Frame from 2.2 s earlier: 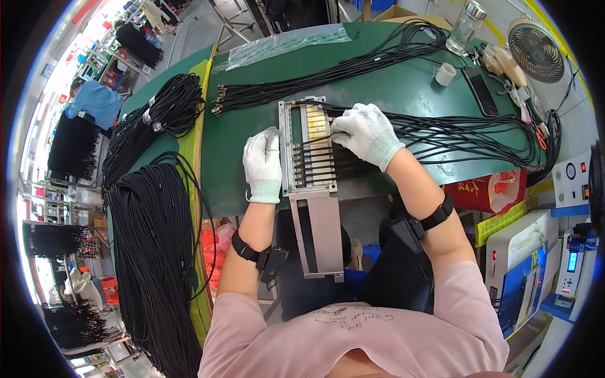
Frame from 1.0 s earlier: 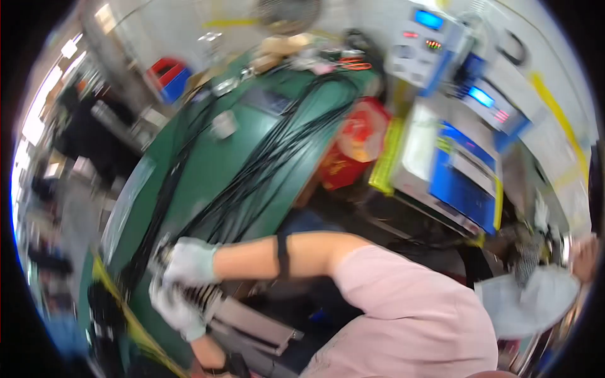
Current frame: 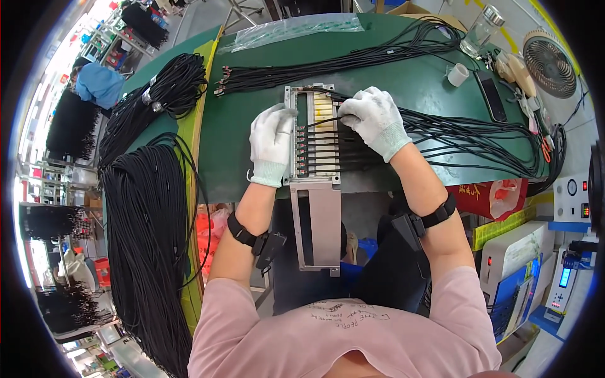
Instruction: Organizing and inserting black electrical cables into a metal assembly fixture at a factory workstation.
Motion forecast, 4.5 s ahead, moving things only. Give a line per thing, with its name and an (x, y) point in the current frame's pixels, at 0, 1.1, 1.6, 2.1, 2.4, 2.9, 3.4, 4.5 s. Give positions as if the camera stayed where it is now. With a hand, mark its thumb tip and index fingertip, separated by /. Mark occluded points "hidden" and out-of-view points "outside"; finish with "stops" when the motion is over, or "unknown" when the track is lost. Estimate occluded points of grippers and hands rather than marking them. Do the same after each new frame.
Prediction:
metal cable fixture with hinged lid: (314, 137) (317, 141) (314, 137) (317, 137) (314, 136) (306, 137) (322, 137) (326, 147)
bunch of black cables: (454, 138) (457, 138) (456, 137) (461, 137) (451, 133) (454, 125) (468, 138) (464, 143)
left hand: (296, 120)/(296, 111) (311, 129)/(307, 121) (288, 117)/(285, 115) (286, 117)/(285, 112) (313, 128)/(314, 113) (305, 135)/(307, 123) (324, 138)/(322, 128) (298, 120)/(298, 116)
right hand: (346, 119)/(347, 114) (330, 121)/(334, 115) (341, 116)/(343, 111) (347, 114)/(348, 111) (338, 118)/(339, 114) (340, 109)/(345, 101) (366, 104)/(369, 101) (360, 122)/(362, 119)

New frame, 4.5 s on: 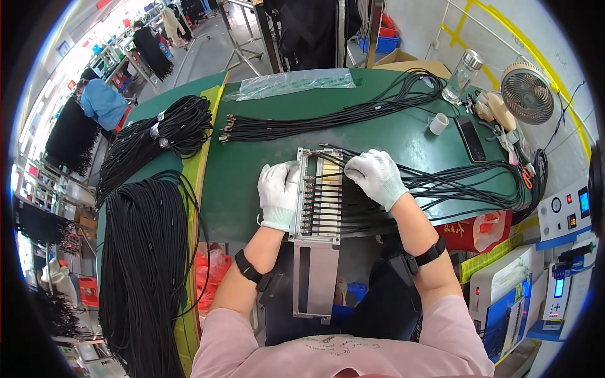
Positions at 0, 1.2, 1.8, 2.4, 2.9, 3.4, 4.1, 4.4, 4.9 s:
metal cable fixture with hinged lid: (319, 196) (317, 194) (298, 192) (319, 194) stops
left hand: (295, 170)/(294, 166) (305, 171)/(299, 163) (276, 159)/(274, 152) (289, 160)/(288, 155) (288, 163)/(290, 160) (326, 179)/(326, 169) (293, 160)/(291, 157) (292, 159)/(291, 156) (298, 161)/(296, 156)
right hand: (350, 172)/(352, 170) (338, 171)/(340, 162) (323, 171)/(319, 162) (349, 169)/(348, 165) (350, 169)/(345, 165) (350, 160)/(352, 155) (346, 161)/(344, 157) stops

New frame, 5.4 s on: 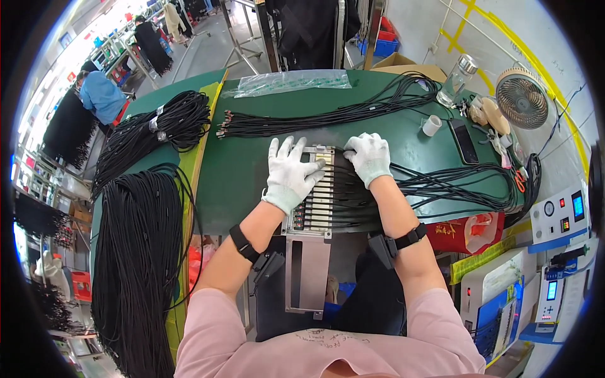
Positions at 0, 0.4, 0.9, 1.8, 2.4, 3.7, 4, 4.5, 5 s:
left hand: (321, 174)/(321, 164) (309, 163)/(306, 159) (307, 164)/(304, 162) (299, 158)/(298, 160) (287, 150)/(285, 147) (291, 148)/(291, 140) (283, 150)/(284, 143) (286, 148)/(288, 142) (310, 162)/(308, 151)
right hand: (346, 151)/(350, 148) (321, 164)/(323, 158) (313, 167)/(316, 159) (330, 160)/(329, 152) (339, 158)/(340, 155) (343, 150)/(341, 146) (328, 153)/(325, 150) (330, 154)/(321, 149) (352, 199)/(336, 183)

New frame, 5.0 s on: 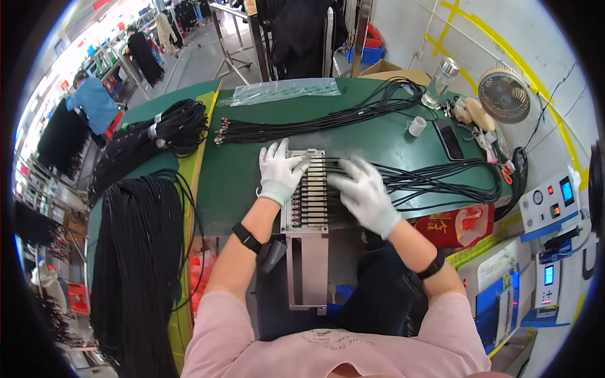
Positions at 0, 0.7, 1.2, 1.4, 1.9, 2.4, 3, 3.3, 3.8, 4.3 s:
metal cable fixture with hinged lid: (306, 193) (310, 191) (309, 186) (301, 184) (301, 184) (301, 184) (301, 184) (301, 184) (309, 176) (398, 210)
metal cable fixture with hinged lid: hidden hidden hidden (512, 309) (497, 313) (501, 310) (450, 275) (338, 227) (341, 222) (359, 242)
bunch of black cables: (421, 181) (421, 181) (421, 181) (421, 181) (421, 181) (421, 181) (421, 181) (421, 181) (456, 178) (503, 218)
bunch of black cables: hidden hidden hidden hidden (456, 328) (458, 326) (427, 310) (365, 274) (378, 257) (390, 303)
left hand: (306, 165)/(303, 155) (279, 141)/(284, 133) (281, 142)/(286, 134) (262, 141)/(269, 134) (267, 168)/(272, 141) (344, 246)/(351, 233) (379, 281)/(389, 250) (320, 246)/(324, 222) (315, 238)/(322, 224) (308, 240)/(316, 218)
right hand: (347, 196)/(332, 182) (329, 196)/(326, 178) (366, 210)/(369, 191) (432, 247)/(439, 231) (496, 328)/(494, 332) (511, 324)/(503, 329) (452, 257)/(452, 248) (364, 175)/(366, 151) (293, 154)/(310, 143) (417, 210)/(447, 185)

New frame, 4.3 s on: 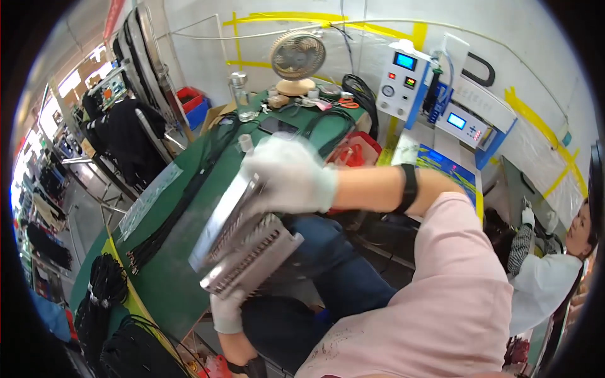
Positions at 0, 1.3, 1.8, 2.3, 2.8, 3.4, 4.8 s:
metal cable fixture with hinged lid: (225, 219) (449, 175) (452, 169) (461, 162) (476, 153) stops
metal cable fixture with hinged lid: (253, 257) (191, 235) (193, 234) (190, 234) (195, 232) (193, 230) (205, 236)
bunch of black cables: (326, 142) (438, 225) (431, 228) (435, 221) (444, 196) stops
bunch of black cables: (293, 274) (267, 256) (270, 256) (272, 258) (274, 254) (271, 252) (273, 257)
left hand: (239, 286)/(231, 268) (168, 257)/(173, 253) (172, 256)/(176, 252) (169, 254)/(173, 254) (173, 251)/(176, 250) (172, 251)/(175, 252) (186, 265)/(188, 262)
right hand: (254, 205)/(255, 171) (457, 181)/(459, 188) (459, 181)/(462, 189) (457, 183)/(467, 190) (478, 225)/(480, 217) (465, 238)/(473, 223) (365, 189)/(361, 182)

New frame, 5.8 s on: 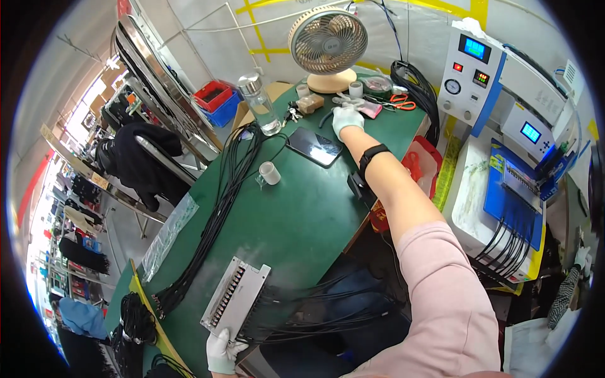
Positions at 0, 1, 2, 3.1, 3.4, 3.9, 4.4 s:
metal cable fixture with hinged lid: (234, 297) (231, 282) (240, 297) stops
bunch of black cables: (317, 307) (290, 295) (299, 338) stops
blue-handled cutting pliers: (329, 116) (335, 295) (255, 351) (246, 361) (230, 323) stops
left hand: (225, 330)/(225, 319) (221, 326)/(215, 316) (270, 348)/(271, 340) (213, 352)/(214, 349) (242, 349)/(230, 341) (265, 337)/(241, 324) (263, 337)/(241, 324)
right hand: (332, 118)/(335, 112) (342, 285)/(334, 270) (288, 355)/(247, 325) (267, 352)/(253, 341) (252, 317)/(227, 307) (248, 315)/(226, 305) (245, 312)/(236, 304)

